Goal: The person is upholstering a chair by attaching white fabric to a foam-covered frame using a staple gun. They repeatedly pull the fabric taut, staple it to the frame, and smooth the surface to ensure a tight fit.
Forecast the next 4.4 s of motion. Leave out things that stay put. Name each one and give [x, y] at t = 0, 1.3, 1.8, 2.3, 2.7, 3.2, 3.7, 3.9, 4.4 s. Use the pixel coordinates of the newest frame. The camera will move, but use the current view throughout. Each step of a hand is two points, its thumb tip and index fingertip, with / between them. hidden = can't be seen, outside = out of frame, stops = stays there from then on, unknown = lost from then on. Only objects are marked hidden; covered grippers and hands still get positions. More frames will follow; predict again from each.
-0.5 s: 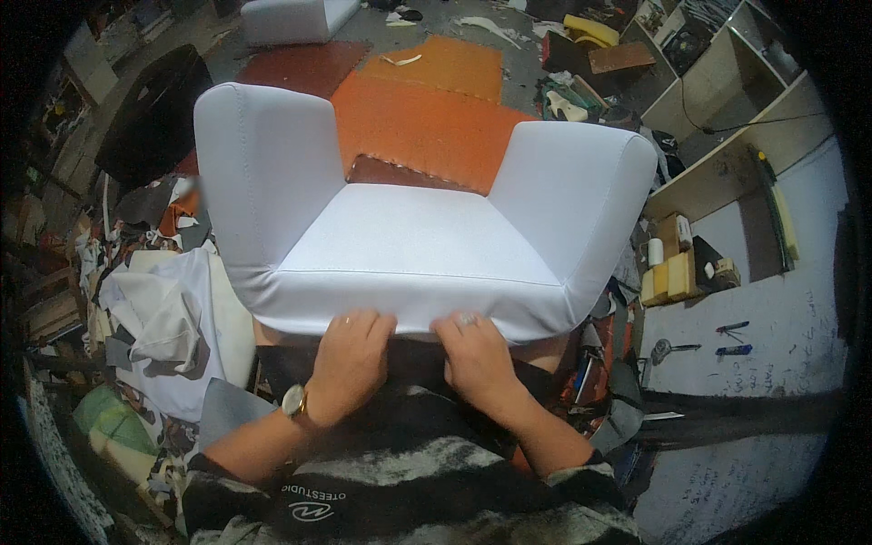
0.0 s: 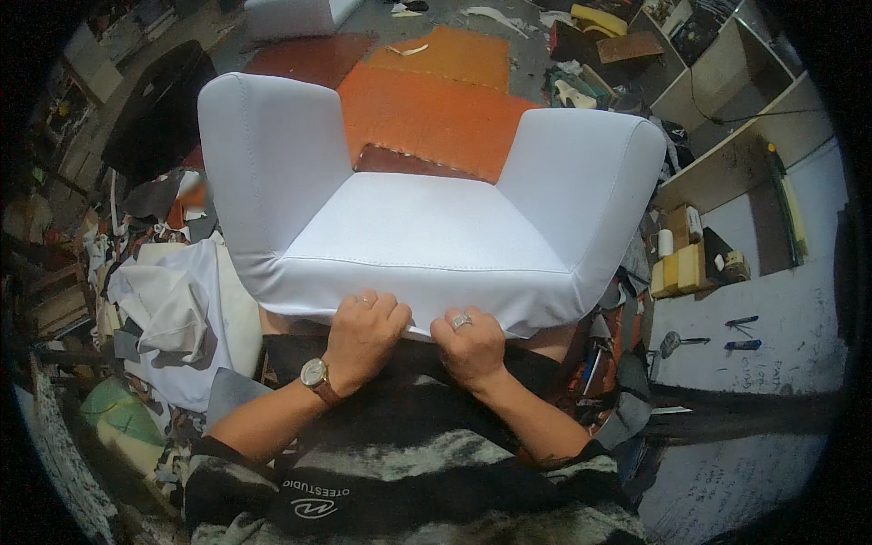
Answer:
white fabric-covered U-shaped chair frame: [425, 256] [431, 163] [429, 173] [442, 186] [455, 188] [450, 188] [444, 183] [435, 181] [436, 184]
left hand: [401, 323]/[394, 321] [424, 224]/[415, 225] [426, 238]/[420, 239] [468, 179]/[443, 145] [468, 217]/[441, 156] [427, 261]/[433, 242] [301, 223]/[331, 216] [293, 227]/[316, 219] [300, 238]/[320, 232]
right hand: [440, 331]/[448, 336] [464, 221]/[439, 240] [459, 235]/[450, 262] [459, 260]/[450, 277] [530, 241]/[513, 232] [529, 250]/[505, 260] [545, 250]/[532, 246] [550, 246]/[535, 238] [376, 247]/[375, 259]

